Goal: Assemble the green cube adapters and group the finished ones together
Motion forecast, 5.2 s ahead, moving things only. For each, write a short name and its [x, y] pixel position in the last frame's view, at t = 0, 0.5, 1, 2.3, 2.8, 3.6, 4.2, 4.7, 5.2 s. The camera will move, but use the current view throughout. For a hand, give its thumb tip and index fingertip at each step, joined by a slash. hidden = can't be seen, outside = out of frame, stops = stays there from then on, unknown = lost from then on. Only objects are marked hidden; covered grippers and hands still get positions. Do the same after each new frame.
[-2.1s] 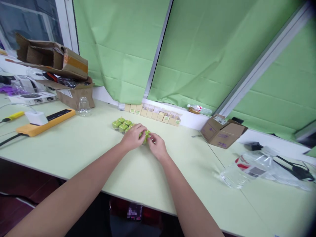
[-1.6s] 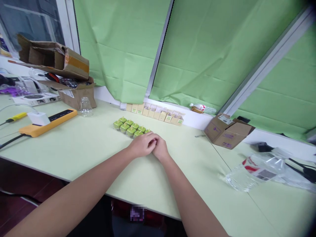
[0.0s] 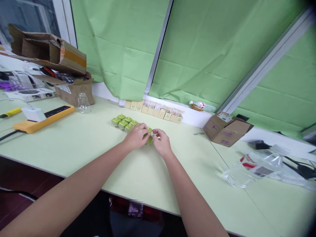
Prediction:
green cube adapter shell: [149, 140] [152, 146] [153, 137] [170, 138] [168, 141] [167, 141] [164, 138] [163, 134] [164, 136]
left hand: [149, 134]/[149, 136] [155, 138]/[156, 134] [157, 144]/[157, 134] [168, 148]/[168, 147] [166, 146]/[172, 138] [167, 148]/[173, 137] [167, 146]/[168, 138] [166, 140]/[165, 132] [168, 143]/[167, 134]
right hand: [154, 136]/[152, 132] [153, 140]/[150, 140] [156, 132]/[155, 134] [169, 139]/[169, 138] [167, 143]/[167, 143] [168, 144]/[166, 144] [170, 143]/[167, 141] [167, 142]/[172, 151] [167, 143]/[169, 147]

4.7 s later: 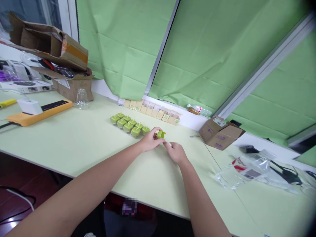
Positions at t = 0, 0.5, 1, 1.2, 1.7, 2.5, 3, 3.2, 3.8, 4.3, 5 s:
small white round insert: [167, 143] [167, 143] [166, 143] [167, 144] [178, 148] hidden hidden hidden [174, 148] [178, 145] [171, 146]
right hand: [165, 142]/[169, 152] [165, 144]/[166, 148] [168, 141]/[166, 138] [169, 143]/[167, 136] [180, 133]/[178, 143] [168, 135]/[170, 146] [169, 135]/[174, 147] [170, 136]/[170, 147] [176, 134]/[172, 145] [183, 135]/[180, 141] [171, 140]/[167, 140]

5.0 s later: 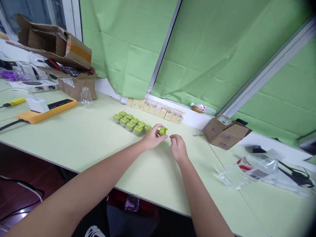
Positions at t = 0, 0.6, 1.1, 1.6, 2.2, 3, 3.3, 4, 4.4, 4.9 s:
green cube adapter shell: [163, 131] [164, 133] [167, 138] [164, 134] [184, 140] [201, 156] [178, 125] [165, 135] stops
left hand: [167, 136]/[165, 128] [167, 138]/[166, 129] [167, 144]/[173, 134] [168, 140]/[169, 130] [196, 152]/[193, 146] [225, 188]/[208, 175] [183, 133]/[182, 124] [164, 139]/[169, 130] [164, 141]/[171, 133] [163, 141]/[171, 134]
right hand: [173, 138]/[170, 138] [171, 136]/[168, 135] [168, 138]/[167, 138] [176, 133]/[174, 134] [177, 138]/[176, 134] [173, 136]/[170, 132] [175, 136]/[172, 133] [169, 135]/[168, 133] [168, 137]/[167, 136] [167, 138]/[164, 138]

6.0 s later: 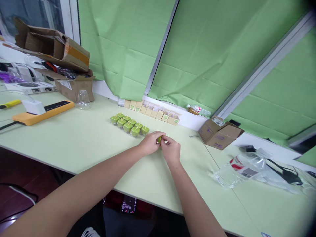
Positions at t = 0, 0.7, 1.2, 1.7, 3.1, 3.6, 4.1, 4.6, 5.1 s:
green cube adapter shell: [160, 139] [162, 135] [165, 134] [165, 136] [161, 130] [159, 131] stops
small white round insert: [163, 146] [163, 146] [163, 146] [163, 146] [163, 146] [165, 141] [166, 139] [165, 137] [165, 136]
left hand: [158, 143]/[167, 135] [163, 140]/[167, 130] [161, 137]/[166, 129] [161, 135]/[164, 133] [160, 126]/[161, 128] stops
right hand: [163, 139]/[159, 139] [164, 135]/[165, 134] [167, 134]/[166, 134] [165, 136]/[165, 134] [166, 137]/[164, 133] [163, 140]/[163, 136] [166, 136]/[165, 133] stops

